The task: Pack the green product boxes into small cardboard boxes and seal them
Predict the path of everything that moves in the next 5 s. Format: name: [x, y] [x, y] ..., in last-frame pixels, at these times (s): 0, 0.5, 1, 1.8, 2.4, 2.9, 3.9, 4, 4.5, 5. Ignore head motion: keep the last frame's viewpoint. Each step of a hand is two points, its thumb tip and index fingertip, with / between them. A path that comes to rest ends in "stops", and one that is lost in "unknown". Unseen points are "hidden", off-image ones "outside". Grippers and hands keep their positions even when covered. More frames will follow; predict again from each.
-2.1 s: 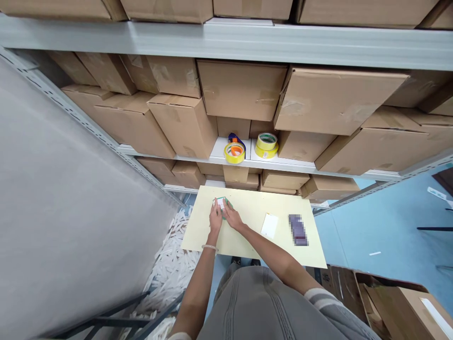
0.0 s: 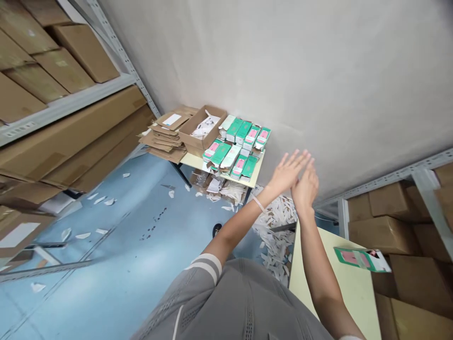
small cardboard box with white label: [174, 118] [174, 118] [174, 118] [174, 118] [174, 118] [178, 118] [172, 81] [173, 82] [233, 135] [270, 300]
left hand: [296, 172]/[310, 158] [184, 138]/[184, 124] [173, 121]/[172, 111] [152, 116]/[151, 110] [153, 118]/[155, 117] [154, 112]/[156, 111] [156, 94]/[158, 92] [160, 91]/[163, 91] [216, 117]/[225, 121] [281, 245]/[288, 249]
right hand: [299, 174]/[312, 159] [189, 144]/[188, 130] [177, 123]/[178, 111] [162, 121]/[166, 113] [164, 128]/[170, 119] [169, 126]/[172, 122] [171, 87]/[175, 90] [173, 88]/[179, 91] [219, 158]/[228, 162] outside

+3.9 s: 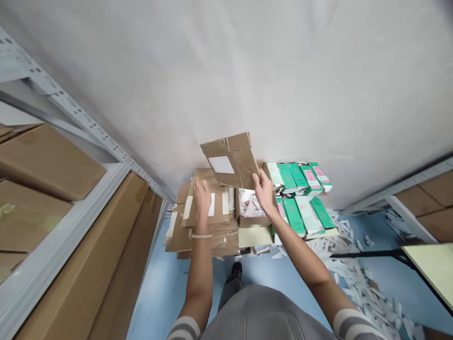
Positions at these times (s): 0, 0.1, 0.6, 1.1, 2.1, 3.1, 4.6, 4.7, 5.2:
small cardboard box with white label: [231, 161] [241, 162] [425, 223] outside outside outside outside outside outside
left hand: [204, 182]/[200, 177] [214, 178]/[210, 173] [380, 204]/[369, 198] outside unknown
right hand: [255, 175]/[251, 174] [272, 178]/[266, 176] outside unknown

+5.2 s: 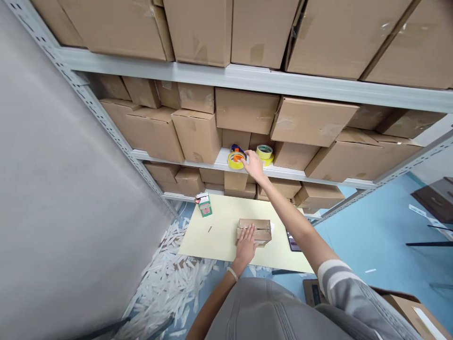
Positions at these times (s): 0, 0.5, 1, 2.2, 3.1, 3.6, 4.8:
small cardboard box with white label: [254, 232] [252, 231] [256, 232] [264, 231] [267, 243] stops
blue and orange tape dispenser with yellow roll: [237, 158] [238, 155] [236, 158] [260, 185] [265, 226] [268, 225] [261, 232]
left hand: [258, 244]/[257, 227] [257, 244]/[256, 227] [254, 244]/[256, 227] [253, 243]/[256, 228] [253, 235]/[256, 231] [251, 221]/[255, 224] [230, 225]/[228, 230]
right hand: [242, 160]/[244, 154] [230, 166]/[236, 159] [236, 158]/[239, 156] [261, 187]/[259, 183] [275, 232]/[266, 220] [278, 232]/[270, 220] [276, 241]/[263, 226]

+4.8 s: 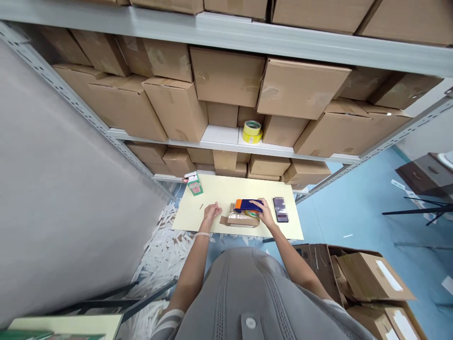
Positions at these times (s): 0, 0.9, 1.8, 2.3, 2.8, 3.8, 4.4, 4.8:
blue and orange tape dispenser with yellow roll: [248, 207] [254, 210] [262, 216] [259, 218] [256, 215] stops
left hand: [219, 201]/[217, 206] [227, 210]/[222, 212] [229, 211]/[228, 211] [230, 212]/[228, 214] [229, 212]/[226, 213] [227, 211]/[226, 214] stops
right hand: [262, 214]/[250, 201] [264, 215]/[255, 206] [274, 224]/[262, 212] [271, 226]/[256, 215] [267, 222]/[253, 211] stops

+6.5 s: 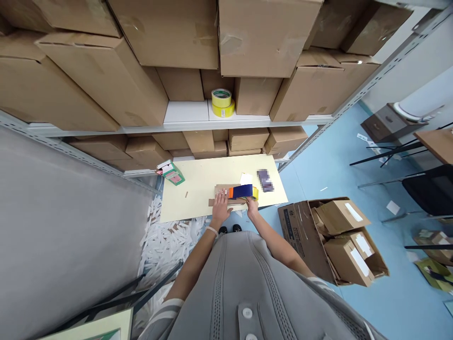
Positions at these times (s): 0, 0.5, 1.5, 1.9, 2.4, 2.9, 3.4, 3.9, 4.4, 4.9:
blue and orange tape dispenser with yellow roll: [243, 192] [244, 191] [252, 190] [252, 192] [251, 193] [250, 192] [250, 191] [248, 193] [250, 189] [267, 185]
right hand: [247, 195]/[247, 195] [249, 194]/[250, 193] [261, 193]/[264, 189] [261, 197]/[262, 187] [256, 200]/[257, 191] [254, 203]/[249, 191] [255, 200]/[250, 190] [254, 204]/[247, 190] [257, 197]/[250, 187] [269, 190]/[268, 181]

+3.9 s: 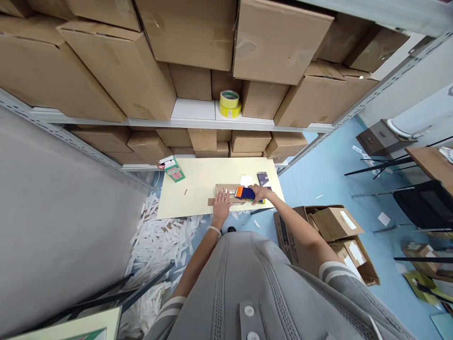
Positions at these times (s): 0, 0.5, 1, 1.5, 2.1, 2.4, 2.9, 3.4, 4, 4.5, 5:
blue and orange tape dispenser with yellow roll: [248, 194] [251, 190] [267, 187] [256, 190] [259, 204] [269, 196] [219, 113] [197, 112] stops
left hand: [231, 202]/[229, 191] [231, 202]/[229, 191] [231, 202]/[230, 190] [231, 202]/[230, 190] [231, 202]/[230, 190] [230, 202]/[230, 190] [232, 203]/[230, 191] [231, 204]/[230, 191] [231, 204]/[229, 191] [232, 202]/[230, 190] [220, 193]/[220, 196]
right hand: [254, 206]/[247, 191] [257, 199]/[251, 188] [269, 192]/[268, 184] [262, 193]/[256, 186] [259, 204]/[260, 202] [269, 198]/[268, 192] [216, 123]/[225, 112] [198, 115]/[202, 108] [219, 136]/[225, 125] [242, 194]/[243, 186] [243, 193]/[244, 188]

